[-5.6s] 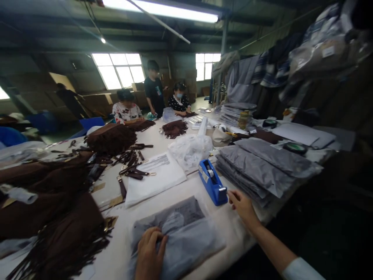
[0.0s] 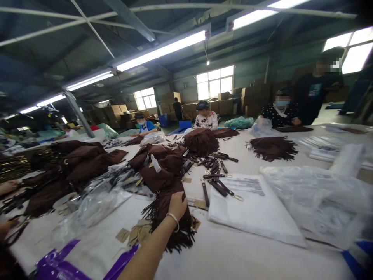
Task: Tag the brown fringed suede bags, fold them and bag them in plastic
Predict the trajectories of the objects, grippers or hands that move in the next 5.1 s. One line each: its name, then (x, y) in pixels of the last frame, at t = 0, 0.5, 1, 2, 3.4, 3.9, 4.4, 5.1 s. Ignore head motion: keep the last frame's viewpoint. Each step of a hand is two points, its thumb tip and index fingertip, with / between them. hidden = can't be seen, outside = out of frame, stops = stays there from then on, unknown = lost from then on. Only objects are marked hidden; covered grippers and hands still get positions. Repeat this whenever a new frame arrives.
brown fringed suede bag: (174, 214) (176, 204) (179, 192) outside outside outside outside outside

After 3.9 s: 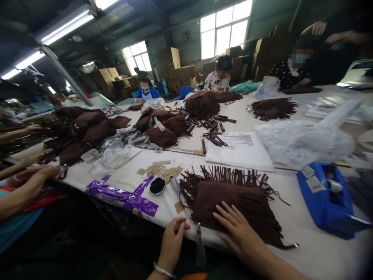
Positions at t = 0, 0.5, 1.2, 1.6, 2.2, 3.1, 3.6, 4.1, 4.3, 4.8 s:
brown fringed suede bag: (232, 208) (233, 207) (236, 210) (237, 207) (237, 203) (240, 200) stops
left hand: (187, 222)/(187, 219) (184, 213)/(182, 204) (196, 220)/(197, 231) (203, 212)/(205, 224) (177, 182)/(175, 189) (188, 202)/(188, 204) (182, 219)/(180, 216) (218, 233)/(215, 243) (223, 234)/(223, 248) (209, 221)/(209, 229)
right hand: (222, 235)/(213, 214) (215, 228)/(200, 214) (215, 228)/(208, 207) (222, 224)/(211, 209) (223, 219)/(207, 207) (223, 215)/(211, 202) (223, 215)/(212, 202) (222, 218)/(211, 203) (219, 222)/(211, 202) (225, 226)/(210, 201)

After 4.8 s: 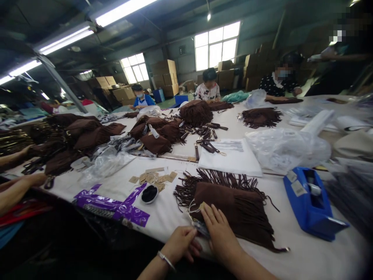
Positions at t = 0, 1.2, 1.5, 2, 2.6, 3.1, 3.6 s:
kraft paper tag: hidden hidden (189, 179) (191, 181) (166, 172) hidden hidden
left hand: (199, 229)/(201, 238) (188, 184)/(192, 181) (214, 198)/(212, 186) (194, 186)/(192, 184) (172, 175)/(172, 180) (213, 213)/(215, 199) (223, 234)/(240, 217)
right hand: (216, 234)/(202, 209) (226, 232)/(208, 214) (227, 235)/(209, 215) (226, 235)/(208, 214) (228, 236)/(208, 214) (233, 238)/(220, 217) (305, 229)/(298, 219)

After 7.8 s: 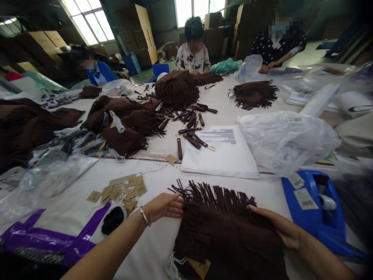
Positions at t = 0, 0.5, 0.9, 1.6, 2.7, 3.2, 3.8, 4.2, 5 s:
brown fringed suede bag: (227, 240) (226, 238) (226, 246) (224, 254) (229, 262) (218, 251) (220, 255) (230, 259) (229, 248)
left hand: (180, 192)/(183, 203) (203, 185)/(209, 199) (213, 219)/(222, 210) (204, 223)/(210, 207) (219, 268)/(228, 249) (113, 226)/(116, 221) (151, 215)/(153, 204) (211, 187)/(215, 182) (256, 236)/(254, 231)
right hand: (250, 211)/(240, 218) (240, 197)/(229, 205) (244, 224)/(227, 211) (278, 214)/(259, 203) (267, 250)/(255, 225) (286, 253)/(282, 235) outside/(253, 259) (302, 243)/(283, 225) (276, 231)/(256, 218)

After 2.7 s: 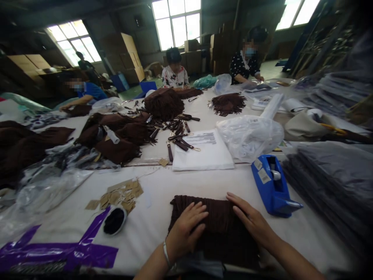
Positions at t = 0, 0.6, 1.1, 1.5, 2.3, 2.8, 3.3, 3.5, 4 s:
brown fringed suede bag: (213, 232) (205, 229) (205, 227) (210, 224) (210, 218) (207, 205) stops
left hand: (201, 228)/(207, 215) (113, 223)/(115, 221) (148, 204)/(149, 196) (194, 175)/(197, 172) (228, 206)/(228, 203) (201, 167)/(203, 163) (193, 162)/(193, 163) (194, 160)/(192, 161) (199, 155)/(201, 154)
right hand: (234, 211)/(227, 198) (251, 215)/(249, 205) (234, 234)/(225, 219) (256, 202)/(247, 195) (239, 198)/(229, 194) (256, 193)/(244, 187) (246, 193)/(238, 190) (243, 194)/(237, 190) (224, 179)/(220, 166)

